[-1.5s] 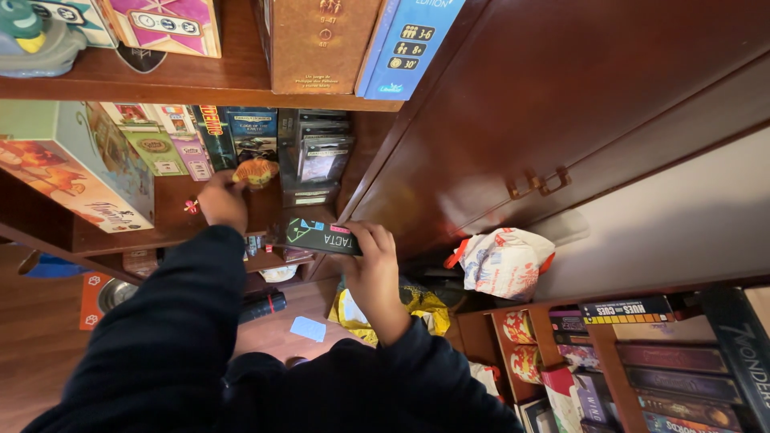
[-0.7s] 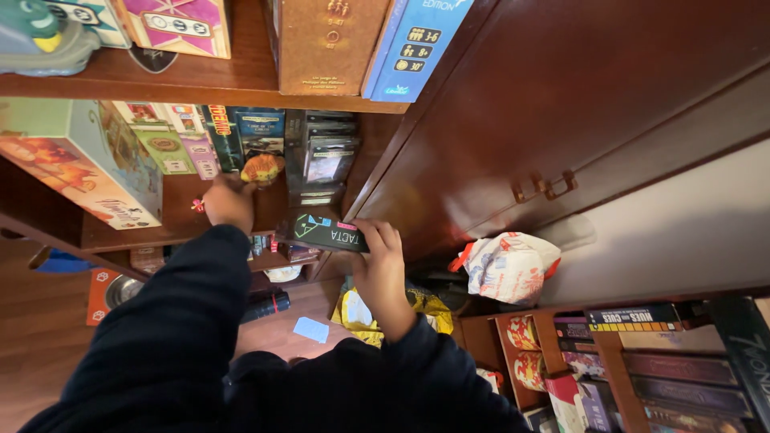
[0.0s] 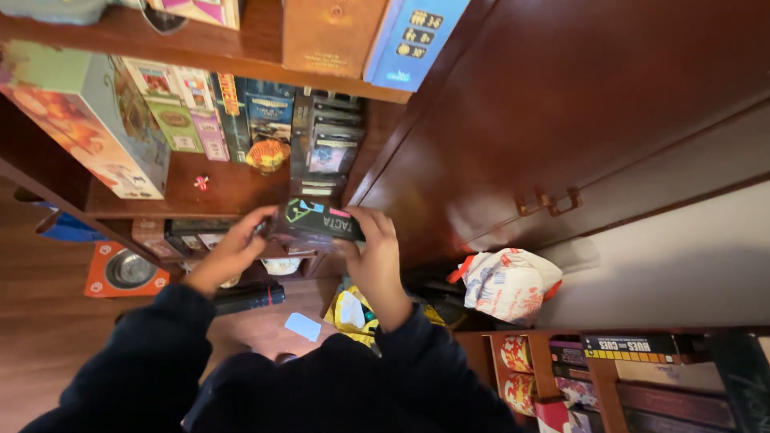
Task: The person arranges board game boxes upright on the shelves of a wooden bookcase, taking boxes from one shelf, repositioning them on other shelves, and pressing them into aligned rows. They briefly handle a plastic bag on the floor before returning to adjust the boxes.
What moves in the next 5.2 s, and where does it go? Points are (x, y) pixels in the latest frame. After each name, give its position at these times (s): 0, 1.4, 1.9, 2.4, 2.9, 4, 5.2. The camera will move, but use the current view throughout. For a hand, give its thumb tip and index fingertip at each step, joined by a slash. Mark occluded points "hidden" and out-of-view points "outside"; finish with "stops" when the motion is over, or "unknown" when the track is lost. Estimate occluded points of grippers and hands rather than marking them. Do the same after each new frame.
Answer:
black TACTA game box: (318, 221) outside outside outside outside outside (550, 396)
left hand: (266, 238)/(278, 209) outside outside outside outside outside (528, 408)/(522, 402)
right hand: (334, 241)/(345, 208) outside outside outside outside outside (551, 424)/(565, 416)

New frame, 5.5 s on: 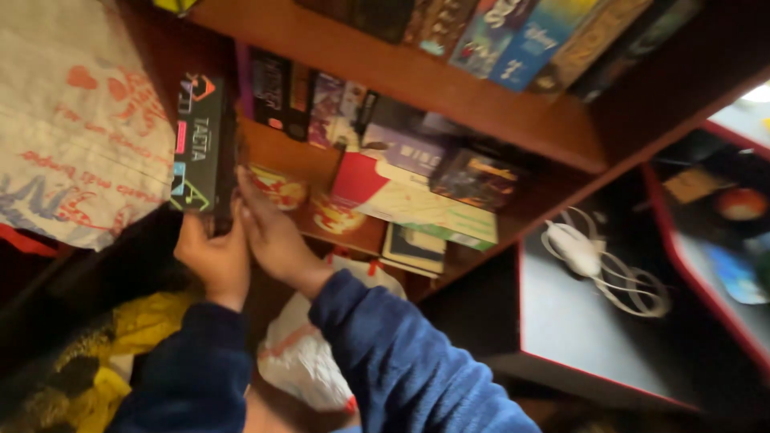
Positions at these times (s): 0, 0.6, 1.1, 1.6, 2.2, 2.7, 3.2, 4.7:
black TACTA game box: (205, 147) (202, 119) (200, 111) (195, 125) (204, 97) (195, 93) (185, 100) (183, 82)
left hand: (239, 197)/(219, 209) (228, 155)/(190, 144) (225, 149)/(188, 136) (222, 159)/(186, 146) (226, 130)/(195, 115) (220, 120)/(183, 102) (212, 134)/(176, 112) (220, 131)/(197, 95)
right hand: (245, 211)/(237, 170) (253, 154)/(235, 124) (249, 147)/(235, 118) (243, 148)/(226, 119) (239, 152)/(236, 120) (237, 154)/(237, 123) (244, 153)/(238, 121) (250, 155)/(235, 126)

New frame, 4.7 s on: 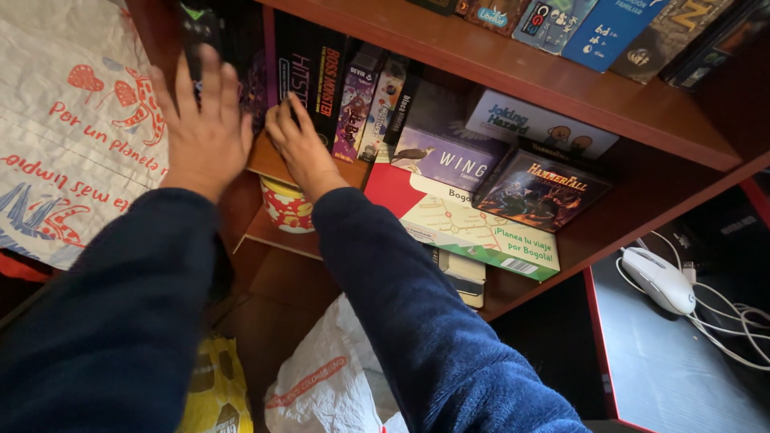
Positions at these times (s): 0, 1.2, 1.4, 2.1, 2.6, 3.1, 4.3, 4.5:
black TACTA game box: (217, 48) (244, 86) (244, 84) (244, 84) (251, 74) (243, 67) (249, 77) (249, 77)
left hand: (254, 111)/(230, 62) (228, 72)/(243, 21) (223, 130)/(247, 10) (232, 133)/(253, 34) (252, 117)/(263, 20) (257, 155)/(249, 103) (278, 160)/(258, 119) (280, 164)/(261, 126)
right hand: (283, 148)/(268, 116) (284, 143)/(272, 96) (285, 144)/(272, 98) stops

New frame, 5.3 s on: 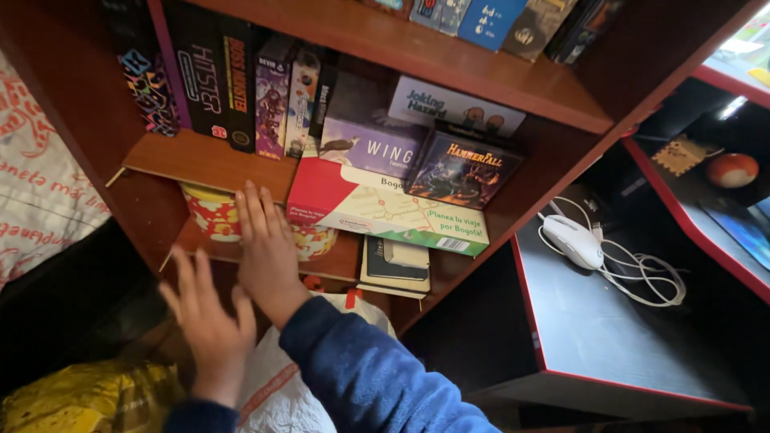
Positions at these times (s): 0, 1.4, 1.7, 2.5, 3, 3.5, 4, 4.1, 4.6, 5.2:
white tote bag with red handles and blue print: (295, 373) (295, 373) (295, 373) (295, 373) (295, 373) (295, 373) (326, 370) (328, 370) (307, 374) (318, 349)
left hand: (235, 291)/(199, 252) (170, 309)/(138, 279) (176, 314)/(155, 277) (307, 276)/(314, 250) (257, 288)/(195, 269) (230, 294)/(199, 265) (309, 408)/(309, 375) (307, 404)/(300, 382) (246, 350)/(223, 353) (314, 388)/(317, 353)
right hand: (244, 247)/(241, 193) (179, 287)/(182, 294) (173, 307)/(162, 281) (377, 202)/(391, 173) (292, 291)/(285, 269) (259, 285)/(251, 261) (400, 400)/(373, 370) (403, 403)/(386, 381) (392, 347)/(403, 342) (346, 398)/(347, 351)

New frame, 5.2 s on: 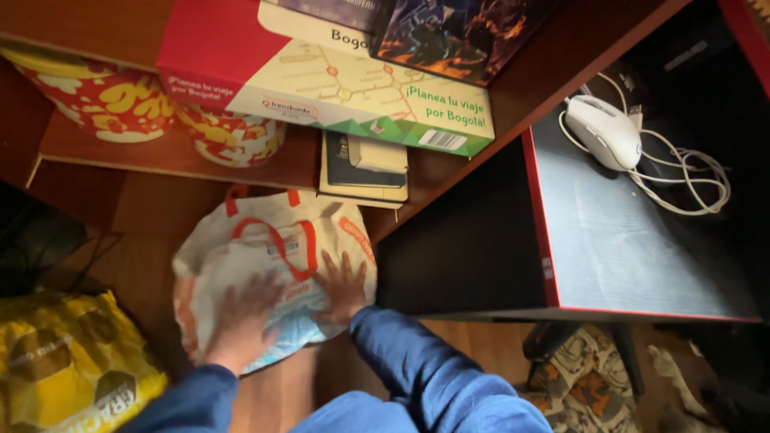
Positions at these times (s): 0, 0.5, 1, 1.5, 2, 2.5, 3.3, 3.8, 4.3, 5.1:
white tote bag with red handles and blue print: (274, 274) (264, 284) (270, 283) (268, 277) (221, 262) (272, 222) (261, 209) (267, 211) (268, 205) (270, 205)
left hand: (273, 317)/(272, 280) (243, 356)/(237, 298) (207, 295)/(179, 288) (250, 302)/(245, 304) (225, 256)/(237, 268) (246, 265)/(246, 251) (230, 279)/(228, 235) (247, 289)/(249, 246) (240, 288)/(243, 246) (223, 273)/(217, 223)
right hand: (314, 319)/(312, 271) (342, 324)/(329, 273) (348, 306)/(356, 271) (323, 292)/(329, 288) (235, 354)/(234, 313) (283, 252)/(280, 229) (317, 222)/(319, 205) (285, 265)/(261, 245) (274, 233)/(268, 202) (245, 268)/(224, 238)

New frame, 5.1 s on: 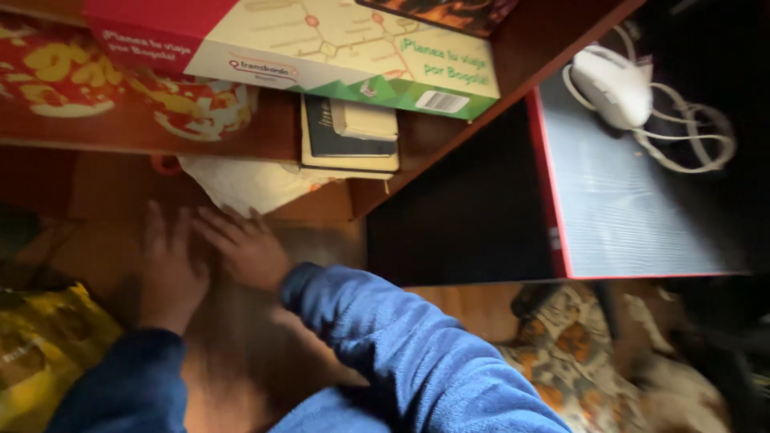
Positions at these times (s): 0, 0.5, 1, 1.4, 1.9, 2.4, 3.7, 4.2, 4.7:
left hand: (199, 259)/(185, 206) (15, 371)/outside unknown
right hand: (222, 252)/(194, 221) (48, 377)/outside unknown

